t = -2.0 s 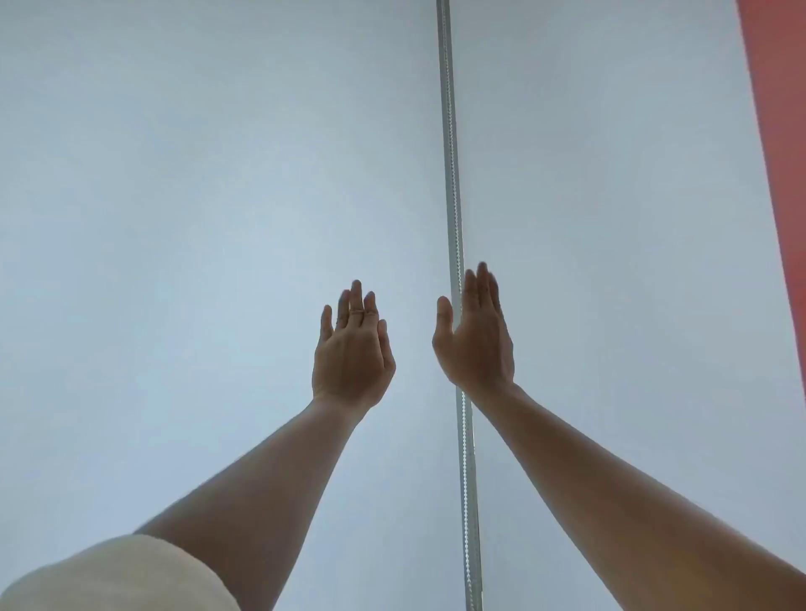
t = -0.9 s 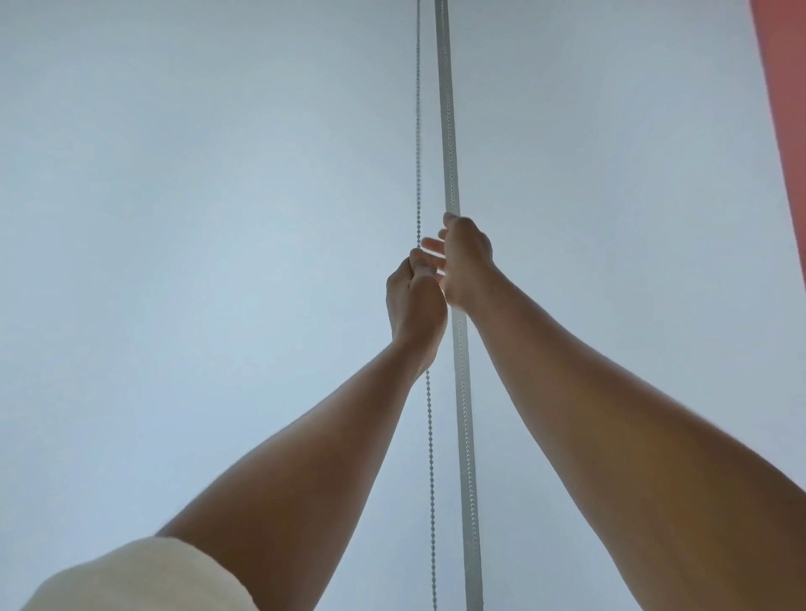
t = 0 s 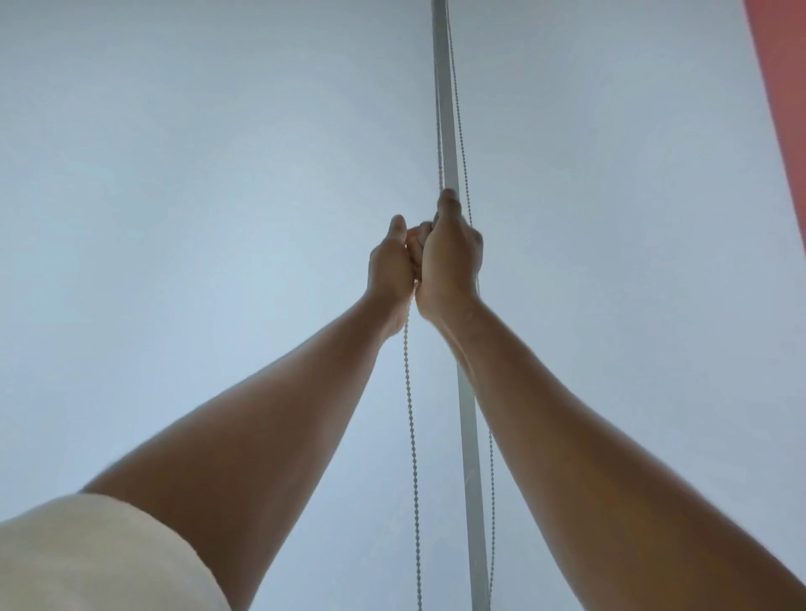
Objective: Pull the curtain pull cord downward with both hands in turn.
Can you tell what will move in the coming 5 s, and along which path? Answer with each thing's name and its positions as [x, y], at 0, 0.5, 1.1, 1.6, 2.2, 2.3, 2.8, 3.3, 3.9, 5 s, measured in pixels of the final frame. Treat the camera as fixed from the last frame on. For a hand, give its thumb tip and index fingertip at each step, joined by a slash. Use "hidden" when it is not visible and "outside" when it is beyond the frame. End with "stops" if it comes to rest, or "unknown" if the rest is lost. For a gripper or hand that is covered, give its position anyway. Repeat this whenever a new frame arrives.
white beaded pull cord: [411, 309] [415, 324] [426, 295] [402, 328] [404, 339] [416, 334] [415, 318] [400, 298] [401, 297] [374, 328]
white roller blind: [227, 290] [227, 295] [218, 308] [214, 313] [211, 324] [205, 319] [185, 302] [184, 267] [172, 246] [169, 210]
left hand: [399, 225]/[436, 248] [404, 201]/[416, 223] [423, 305]/[426, 345] [376, 272]/[430, 289] [383, 223]/[381, 255] [388, 231]/[389, 264] [410, 325]/[405, 369] [385, 214]/[427, 238] [389, 245]/[404, 294] [375, 203]/[410, 234]
right hand: [441, 197]/[431, 245] [416, 351]/[436, 393] [437, 213]/[400, 233] [431, 232]/[430, 271] [407, 345]/[416, 383] [422, 333]/[403, 360] [426, 217]/[427, 248] [402, 306]/[403, 357] [454, 283]/[408, 310] [376, 339]/[384, 385]

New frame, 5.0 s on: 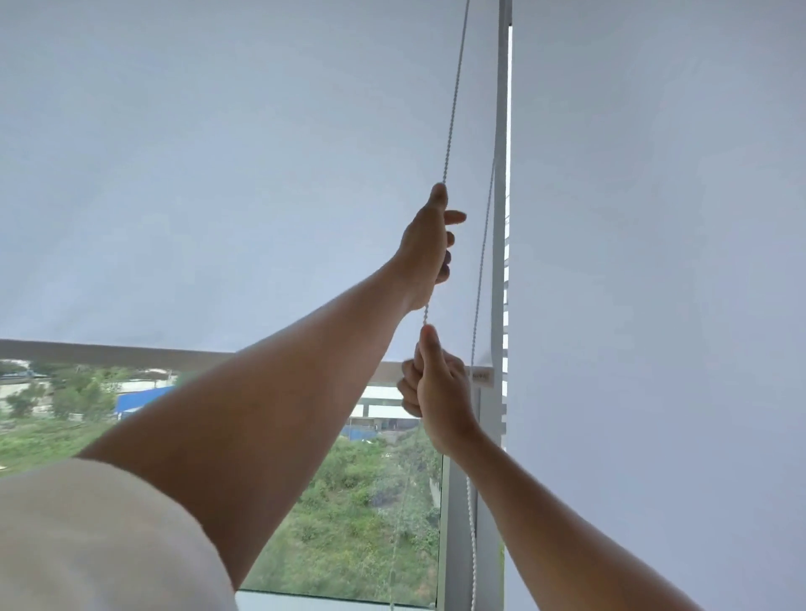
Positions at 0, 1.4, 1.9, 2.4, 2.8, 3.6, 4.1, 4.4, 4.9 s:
white beaded pull cord: [426, 315] [429, 304] [445, 313] [473, 335] [450, 345] [459, 331] [441, 319] [443, 282] [450, 280]
white roller blind: [246, 183] [272, 125] [280, 118] [279, 98] [289, 87] [294, 68] [293, 58] [296, 31] [288, 21]
left hand: [437, 192]/[466, 225] [427, 240]/[463, 263] [434, 226]/[442, 266] [467, 353]/[466, 397] [424, 262]/[469, 281] [442, 260]/[476, 294] [427, 297]/[466, 324] [421, 222]/[463, 244] [442, 223]/[450, 267]
right hand: [426, 326]/[432, 371] [425, 315]/[425, 360] [469, 302]/[439, 310] [487, 219]/[471, 243] [472, 246]/[451, 286] [469, 240]/[443, 256] [476, 201]/[459, 230] [442, 289]/[432, 332] [450, 311]/[419, 312]

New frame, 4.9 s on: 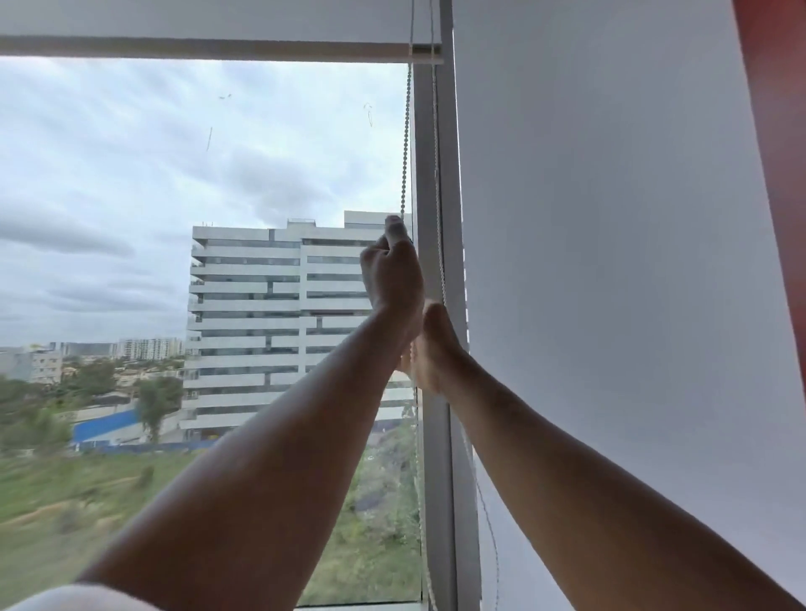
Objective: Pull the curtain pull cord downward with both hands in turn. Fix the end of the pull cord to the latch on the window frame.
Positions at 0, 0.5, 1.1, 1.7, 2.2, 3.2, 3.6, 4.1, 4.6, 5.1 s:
white beaded pull cord: [405, 277] [415, 319] [410, 258] [412, 276] [424, 329] [418, 451] [412, 509] [385, 516] [382, 550] [380, 558]
white roller blind: [220, 28] [207, 6] outside outside hidden hidden hidden hidden hidden hidden
left hand: [394, 222]/[404, 265] [410, 331]/[411, 371] [391, 212]/[427, 232] [399, 232]/[415, 266] [411, 308]/[439, 341] [408, 496]/[424, 507] [411, 573]/[429, 574] [390, 570]/[401, 589] [402, 594]/[402, 588] [401, 594]/[400, 583]
right hand: [409, 308]/[379, 310] [431, 209]/[417, 235] [409, 260]/[376, 296] [444, 267]/[395, 291] [419, 267]/[398, 291] [411, 468]/[408, 481] [404, 546]/[406, 548] outside outside outside

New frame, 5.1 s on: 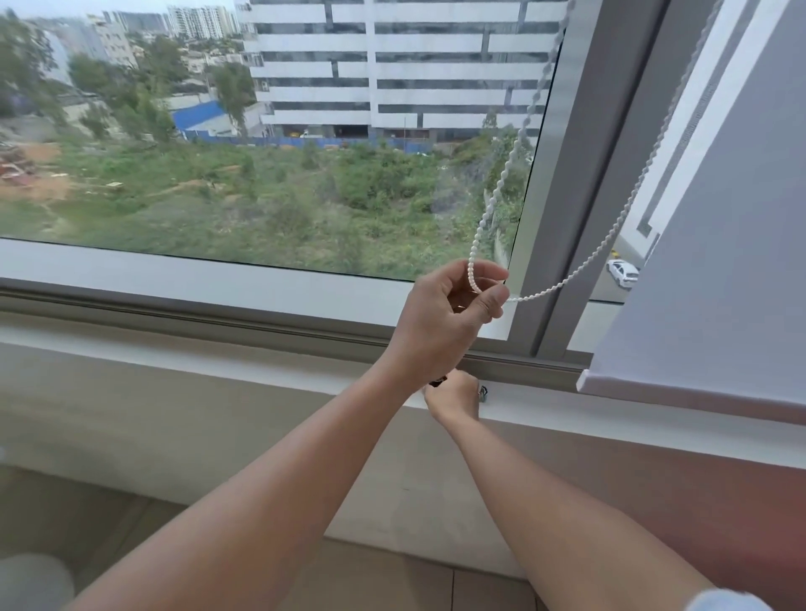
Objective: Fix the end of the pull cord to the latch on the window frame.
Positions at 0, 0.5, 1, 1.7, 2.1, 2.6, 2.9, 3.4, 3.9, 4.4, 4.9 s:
white beaded pull cord: [476, 246] [520, 233] [545, 197] [606, 230] [581, 218] [584, 223] [578, 226] [564, 229] [578, 261] [557, 267] [561, 239]
black cord weight: [437, 382] [459, 373] [477, 324] [494, 282] [490, 277] [490, 276] [491, 274] [490, 268] [512, 289] [506, 297] [490, 289]
small clear plastic clip: [482, 393] [482, 393] [482, 393] [482, 393] [482, 393] [482, 393] [482, 393] [482, 393] [482, 393] [475, 398] [488, 353]
left hand: [501, 292]/[502, 279] [469, 273]/[498, 269] [491, 269]/[493, 265] [525, 286]/[506, 257] [514, 297]/[510, 268] [522, 288]/[520, 285] [527, 288]/[526, 284] [510, 264]/[502, 280] [528, 292]/[522, 306] [521, 299]/[517, 310] [508, 287]/[508, 300]
right hand: [431, 387]/[432, 388] [446, 373]/[452, 375] [454, 323]/[465, 319] [476, 295]/[481, 287] [479, 293]/[494, 285] [477, 289]/[504, 285] [483, 288]/[503, 285] [494, 367]/[494, 353] [486, 401]/[477, 375] [486, 407]/[477, 403] [486, 360]/[483, 355]

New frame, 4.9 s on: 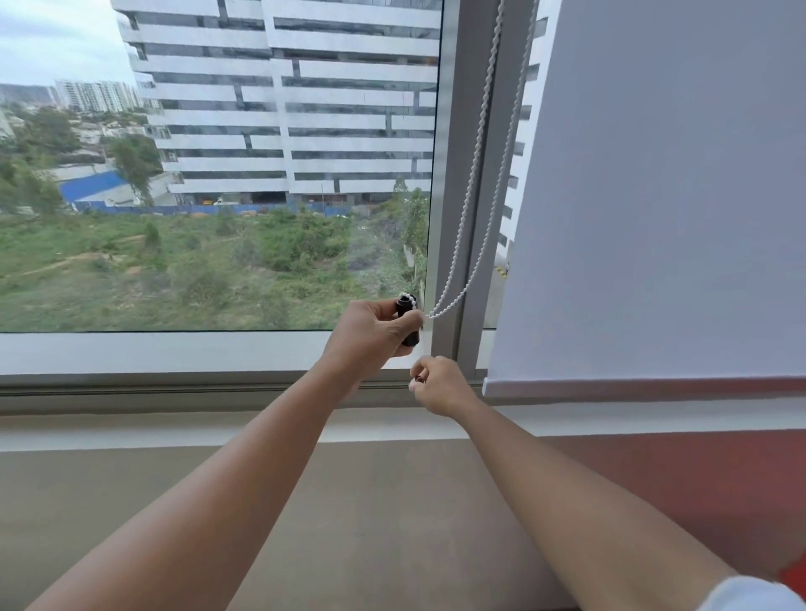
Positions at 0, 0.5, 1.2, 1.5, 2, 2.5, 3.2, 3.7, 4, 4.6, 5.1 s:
white beaded pull cord: [450, 280] [440, 261] [434, 212] [427, 212] [436, 233] [512, 243] [507, 240] [516, 241] [509, 244] [498, 244] [501, 240]
black cord weight: [407, 320] [392, 311] [395, 317] [395, 315] [400, 315] [403, 313] stops
small clear plastic clip: [417, 377] [421, 333] [407, 255] [393, 272] [400, 283] [403, 283] [409, 267] stops
left hand: [419, 317]/[421, 327] [405, 308]/[407, 305] [408, 312]/[409, 312] [408, 311]/[410, 316] [419, 307]/[415, 316] [423, 304]/[416, 292] [420, 300]/[404, 263] [425, 302]/[413, 282] [422, 305]/[398, 273] [425, 306]/[401, 285] [422, 301]/[408, 296]
right hand: [415, 382]/[413, 379] [426, 330]/[423, 327] [407, 260]/[408, 249] [400, 279]/[395, 264] [406, 286]/[395, 270] [414, 286]/[399, 268] [414, 278]/[407, 264] [422, 272]/[408, 255] [424, 272]/[400, 262] [411, 273]/[402, 263] [417, 266]/[402, 257]

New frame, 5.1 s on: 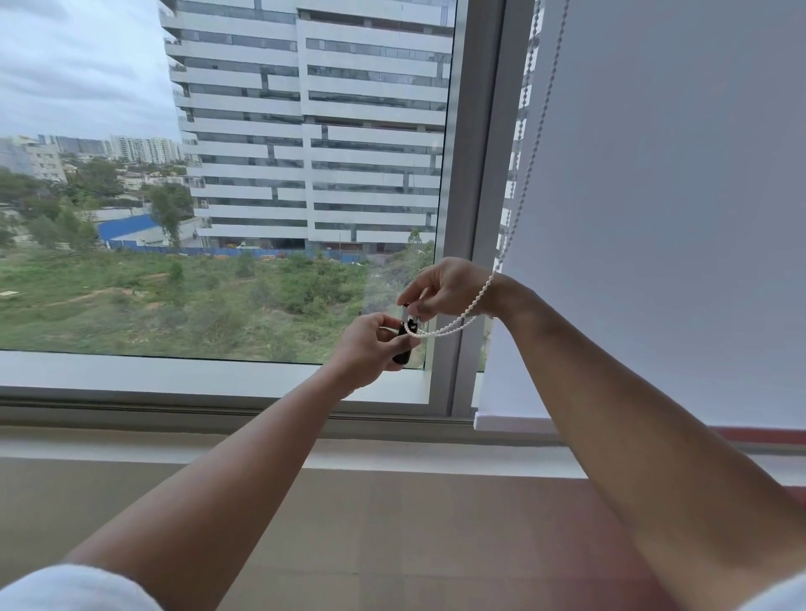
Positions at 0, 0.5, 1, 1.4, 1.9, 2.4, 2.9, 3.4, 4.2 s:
white beaded pull cord: [482, 292] [482, 290] [487, 290] [495, 291] [499, 290] [502, 290] [510, 289] [515, 291] [481, 299]
black cord weight: [404, 344] [401, 343] [400, 345] [402, 345] [403, 345] [403, 338] [403, 335] [409, 331] [423, 361]
small clear plastic clip: [408, 314] [402, 311] [406, 315] [410, 316] [411, 314] [408, 307] [409, 305] [412, 301] [425, 336]
left hand: [417, 339]/[406, 334] [414, 338]/[404, 330] [414, 337]/[409, 330] [412, 337]/[413, 336] [415, 336]/[410, 332] [415, 329]/[405, 324] [416, 325]/[409, 320] [422, 321]/[413, 316] [432, 350]/[421, 346]
right hand: [414, 310]/[403, 302] [403, 310]/[393, 302] [411, 315]/[400, 306] [415, 313]/[406, 303] [418, 311]/[406, 302] [416, 304]/[406, 294] [418, 306]/[408, 292] [422, 300]/[411, 288] [425, 334]/[429, 330]

